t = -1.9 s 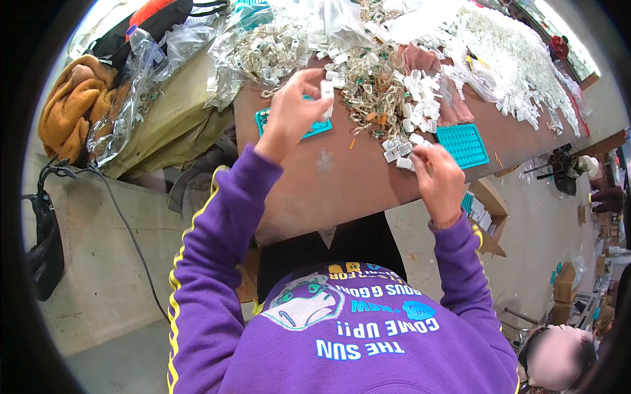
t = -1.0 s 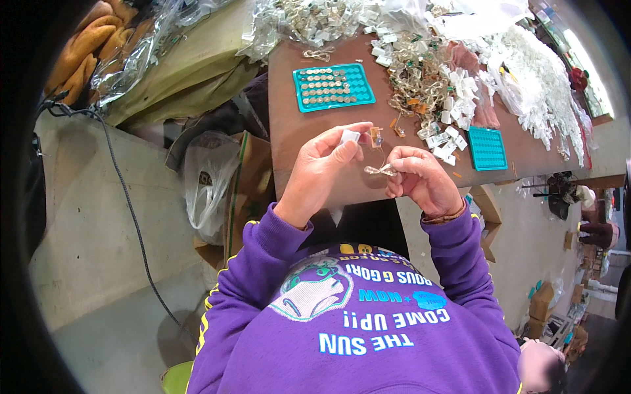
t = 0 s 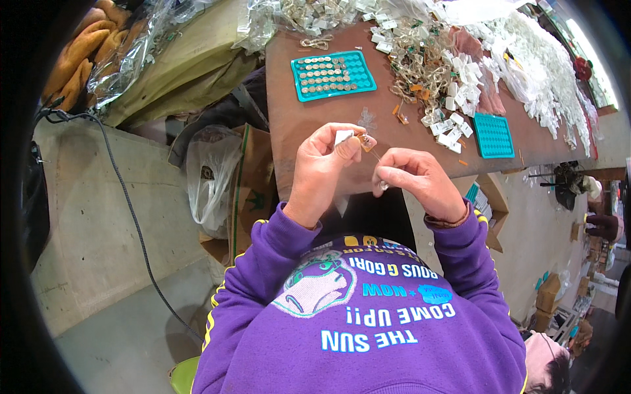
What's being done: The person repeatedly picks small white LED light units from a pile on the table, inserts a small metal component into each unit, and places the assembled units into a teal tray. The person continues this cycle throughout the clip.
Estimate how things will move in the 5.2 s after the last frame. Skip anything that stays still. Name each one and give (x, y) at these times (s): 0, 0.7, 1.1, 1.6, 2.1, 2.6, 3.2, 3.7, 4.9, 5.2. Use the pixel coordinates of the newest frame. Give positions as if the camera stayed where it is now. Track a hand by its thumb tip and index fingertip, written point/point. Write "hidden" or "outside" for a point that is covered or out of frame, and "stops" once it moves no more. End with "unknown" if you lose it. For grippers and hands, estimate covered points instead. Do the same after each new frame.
white hinged plastic battery case: (344, 138) (343, 144) (345, 136) (352, 138) (366, 150) (353, 144) (332, 118) (333, 115) (338, 111) (341, 115)
coiled LED wire with small circuit board: (379, 167) (387, 169) (388, 163) (388, 180) (385, 206) (388, 171) (357, 146) (347, 149) (347, 154) (346, 156)
silver button battery: hidden hidden hidden hidden hidden hidden hidden (358, 83) (337, 117) (337, 118)
left hand: (355, 138)/(359, 130) (344, 145)/(353, 129) (348, 147)/(347, 135) (361, 159)/(350, 148) (367, 172)/(356, 160) (353, 161)/(343, 152) (323, 123)/(329, 121) (327, 121)/(327, 116) (332, 121)/(334, 117) (331, 121)/(333, 117)
right hand: (381, 170)/(381, 173) (382, 146)/(378, 142) (382, 141)/(375, 140) (370, 152)/(371, 156) (368, 166)/(373, 165) (376, 171)/(379, 166) (373, 131)/(368, 119) (361, 80)/(365, 75) (351, 125)/(346, 117) (351, 117)/(346, 106)

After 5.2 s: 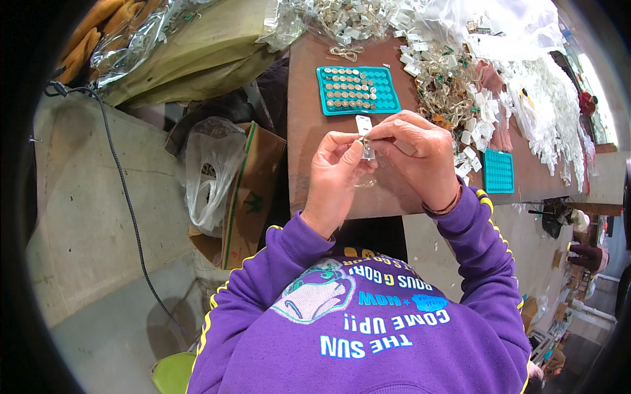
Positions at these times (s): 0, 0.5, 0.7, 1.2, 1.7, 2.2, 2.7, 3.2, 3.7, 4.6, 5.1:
white hinged plastic battery case: (366, 138) (360, 136) (360, 136) (362, 135) (366, 138) (358, 133) (387, 159) (385, 169) (369, 149) (361, 145) (388, 154)
coiled LED wire with small circuit board: (366, 180) (366, 177) (365, 177) (365, 178) (367, 183) (364, 179) (380, 201) (382, 197) (373, 192) (364, 179) (380, 187)
silver button battery: (373, 91) (371, 88) (371, 87) (366, 136) (367, 141) hidden hidden hidden hidden hidden hidden
left hand: (356, 142)/(358, 138) (347, 139)/(354, 136) (347, 139)/(353, 135) (353, 140)/(355, 136) (358, 143)/(359, 140) (352, 140)/(353, 137) (371, 158)/(382, 153) (368, 160)/(387, 154) (354, 151)/(362, 140) (350, 148)/(351, 133) (373, 147)/(384, 139)
right hand: (378, 143)/(376, 132) (382, 121)/(377, 107) (377, 90)/(377, 83) (381, 136)/(381, 131) (374, 142)/(378, 134) (372, 154)/(369, 139) (391, 145)/(381, 140) (387, 180)/(392, 162) (403, 162)/(409, 135) (392, 159)/(396, 154) (412, 163)/(412, 156)

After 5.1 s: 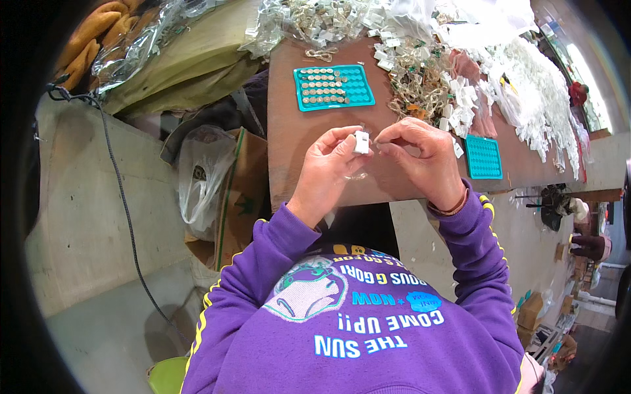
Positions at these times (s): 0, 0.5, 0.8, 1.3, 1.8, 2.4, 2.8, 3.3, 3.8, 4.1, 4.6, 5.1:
white hinged plastic battery case: (362, 143) (360, 150) (364, 155) (361, 148) (366, 156) hidden hidden hidden hidden hidden hidden hidden
white hinged plastic battery case: hidden hidden hidden hidden hidden hidden hidden (357, 45) (330, 104) (347, 110) (351, 126) (355, 136)
coiled LED wire with small circuit board: hidden hidden hidden hidden hidden hidden hidden hidden (406, 30) (414, 74) (375, 163) (378, 173)
left hand: (347, 137)/(358, 129) (348, 139)/(360, 131) (353, 144)/(364, 137) (348, 139)/(361, 134) (356, 160)/(364, 153) (364, 54)/(373, 38) (382, 41)/(380, 37) (355, 32)/(359, 32) (333, 99)/(339, 91) (345, 111)/(351, 102) (348, 137)/(345, 127) (355, 150)/(348, 141)
right hand: (385, 148)/(384, 141) (375, 150)/(368, 137) (370, 161)/(364, 145) (375, 148)/(377, 141) (391, 145)/(397, 137) (432, 184)/(432, 184) (439, 195)/(439, 195) (418, 102)/(417, 98) (408, 29)/(404, 22) (417, 62)/(403, 48) (372, 142)/(366, 137) (373, 153)/(370, 149)

